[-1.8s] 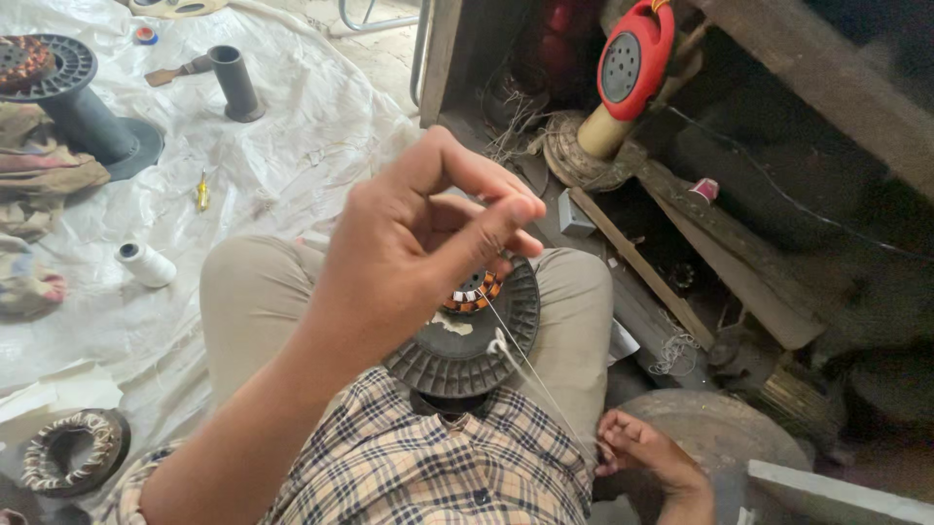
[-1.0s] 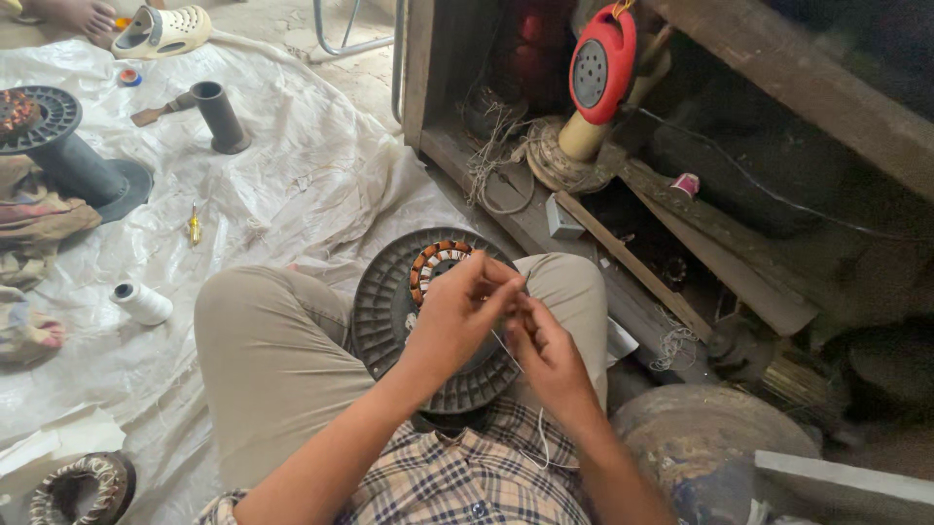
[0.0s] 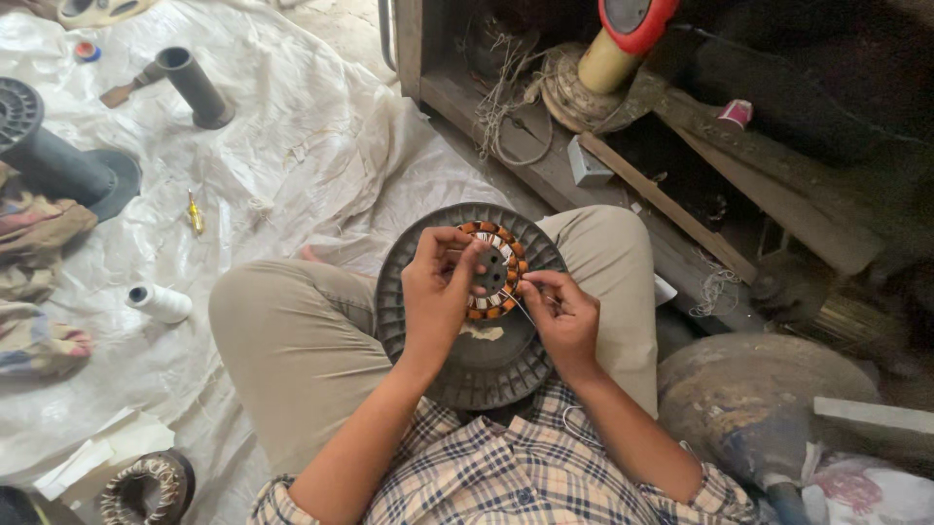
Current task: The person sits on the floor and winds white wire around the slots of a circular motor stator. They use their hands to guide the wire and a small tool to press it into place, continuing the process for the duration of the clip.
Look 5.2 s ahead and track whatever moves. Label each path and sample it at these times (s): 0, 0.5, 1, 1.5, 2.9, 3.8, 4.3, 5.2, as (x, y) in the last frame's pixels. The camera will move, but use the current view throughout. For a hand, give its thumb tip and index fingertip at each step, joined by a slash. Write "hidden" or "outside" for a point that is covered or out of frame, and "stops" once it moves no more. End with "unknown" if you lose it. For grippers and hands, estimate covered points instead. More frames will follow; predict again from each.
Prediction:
white binding thread: (518, 305) (533, 316) (532, 311) (530, 309) (532, 308) (508, 290) (514, 293) (586, 406)
left hand: (479, 246)/(471, 241) (497, 271)/(484, 239) (485, 283)/(486, 258) (488, 289)/(486, 278) (497, 296)/(494, 283) (467, 272)/(464, 245) (454, 227)/(448, 228) (80, 168)/(69, 178)
right hand: (527, 287)/(533, 275) (552, 293)/(559, 287) (560, 315)/(574, 315) (554, 325)/(566, 328) (550, 332)/(558, 327) (513, 303)/(514, 294) (504, 301)/(520, 275) (811, 499)/(717, 475)

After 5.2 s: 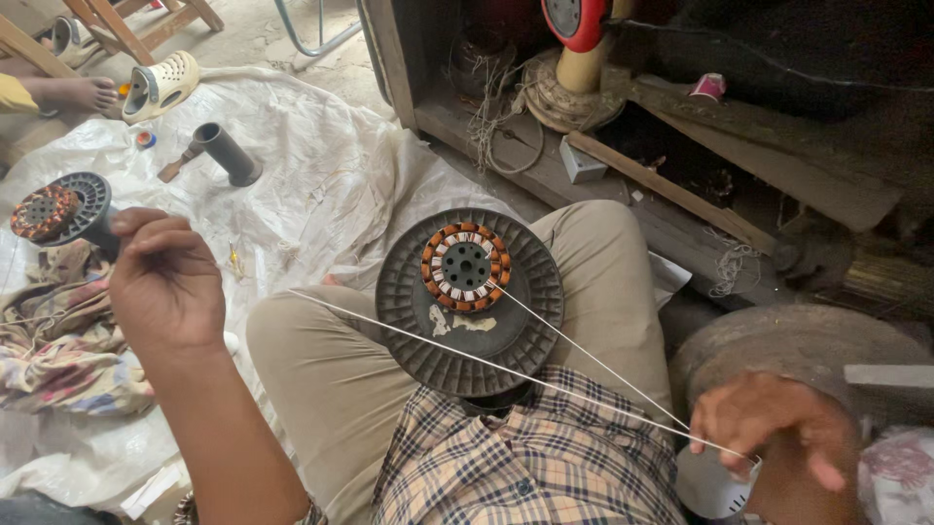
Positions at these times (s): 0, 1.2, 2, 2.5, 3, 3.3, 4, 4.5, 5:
white binding thread: (569, 391) (558, 329) (544, 317) (535, 312) stops
left hand: (130, 228)/(122, 237) (517, 257)/(505, 252) (463, 267)/(465, 275) (475, 286)/(480, 279) (477, 289)/(478, 279) (474, 291)/(479, 281) stops
right hand: (837, 477)/(739, 460) (631, 312)/(626, 283) (568, 299)/(570, 296) (566, 310)/(571, 299) (571, 318)/(576, 305) (573, 325)/(578, 311) (562, 327)/(567, 319) (563, 328)/(567, 319) (560, 344)/(552, 330)

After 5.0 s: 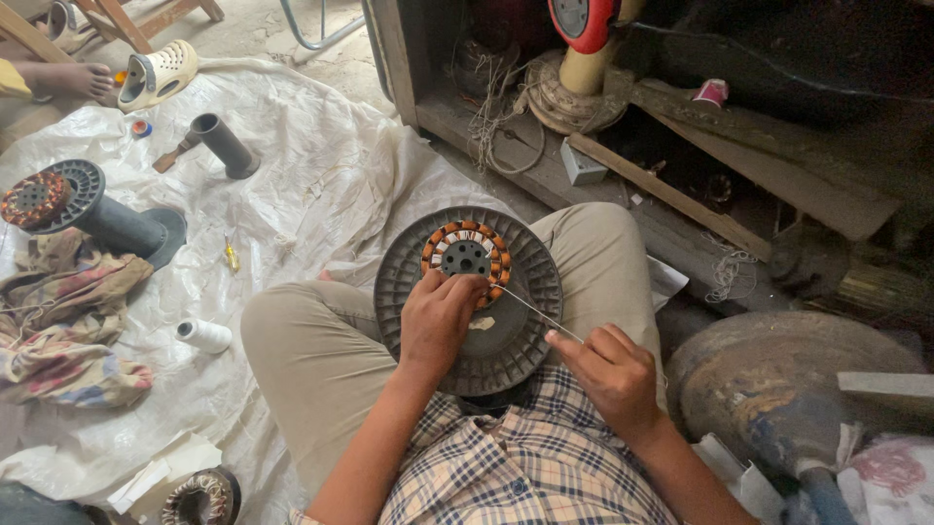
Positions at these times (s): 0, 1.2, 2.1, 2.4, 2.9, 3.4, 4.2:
white binding thread: (534, 311) (533, 308) (525, 304) (517, 296) (516, 285) (487, 344) (560, 338)
left hand: (483, 292)/(482, 286) (483, 292)/(482, 286) (479, 292)/(479, 286) (460, 267)/(440, 240) (416, 251)/(412, 245) (160, 269)/(136, 258) (99, 234)/(96, 233)
right hand: (560, 345)/(553, 331) (573, 338)/(570, 324) (534, 318)/(539, 307) (512, 302)/(517, 294) (512, 293)/(528, 262) (608, 370)/(576, 382) (673, 364)/(667, 381)

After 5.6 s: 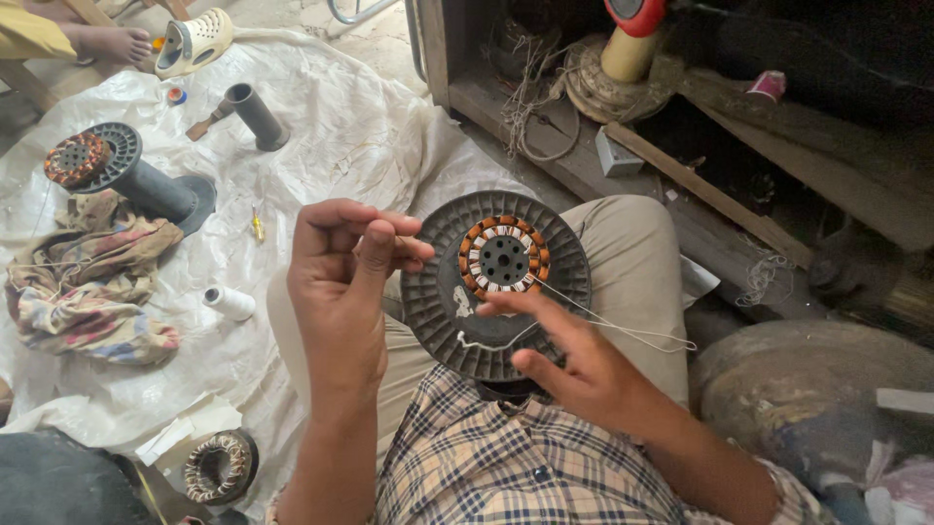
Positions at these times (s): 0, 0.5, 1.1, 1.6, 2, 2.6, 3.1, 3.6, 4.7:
white binding thread: (598, 322) (597, 324) (600, 324) (602, 323) (636, 336) (628, 336) (629, 335) (628, 334) (628, 328)
left hand: (381, 227)/(371, 215) (389, 228)/(380, 219) (382, 229)/(374, 224) (340, 224)/(332, 222) (415, 251)/(413, 245) (441, 257)/(440, 255) (531, 318)/(527, 301) (505, 283)/(504, 274) (503, 279)/(483, 267)
right hand: (520, 357)/(496, 304) (508, 357)/(503, 362) (514, 361)/(519, 366) (518, 364)/(518, 370) (535, 322)/(527, 294) (512, 307)/(507, 305) (526, 316)/(527, 307) (520, 286)/(517, 282) (515, 283)/(515, 283)

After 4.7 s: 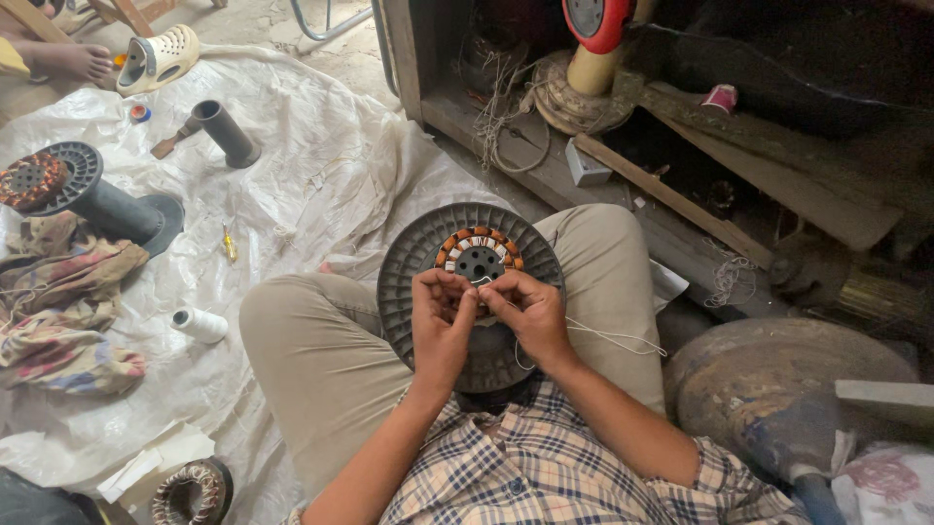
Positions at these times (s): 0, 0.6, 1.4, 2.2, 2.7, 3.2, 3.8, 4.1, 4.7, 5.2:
left hand: (473, 290)/(454, 279) (463, 288)/(452, 276) (471, 290)/(467, 288) (473, 291)/(473, 283) (469, 291)/(473, 280) (472, 293)/(475, 284) (483, 300)/(484, 292) (482, 305)/(480, 300) (487, 304)/(487, 297) (494, 307)/(487, 303)
right hand: (486, 293)/(485, 294) (488, 297)/(491, 297) (505, 295)/(507, 265) (501, 305)/(502, 305) (504, 299)/(505, 299) (496, 302)/(498, 301) (499, 297)/(503, 293) (497, 296)/(501, 293) (502, 298)/(503, 300) (508, 298)/(505, 295)

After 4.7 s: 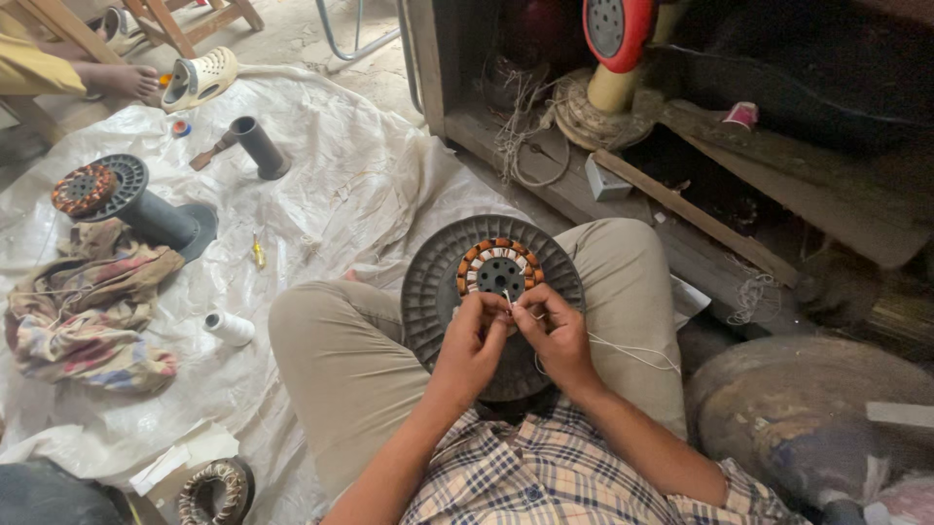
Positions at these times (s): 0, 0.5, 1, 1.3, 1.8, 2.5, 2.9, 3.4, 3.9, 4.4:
left hand: (503, 316)/(503, 309) (511, 319)/(503, 315) (508, 319)/(504, 313) (508, 318)/(504, 317) (495, 321)/(494, 319) (516, 332)/(510, 328) (518, 331)/(514, 326) (517, 332)/(513, 328) (515, 334)/(510, 327) (507, 334)/(505, 332)
right hand: (518, 311)/(519, 313) (524, 310)/(520, 308) (529, 305)/(525, 305) (527, 308)/(524, 304) (514, 321)/(508, 300) (525, 315)/(523, 314) (534, 307)/(528, 307) (542, 306)/(537, 304) (535, 311)/(533, 311) (523, 324)/(522, 325)

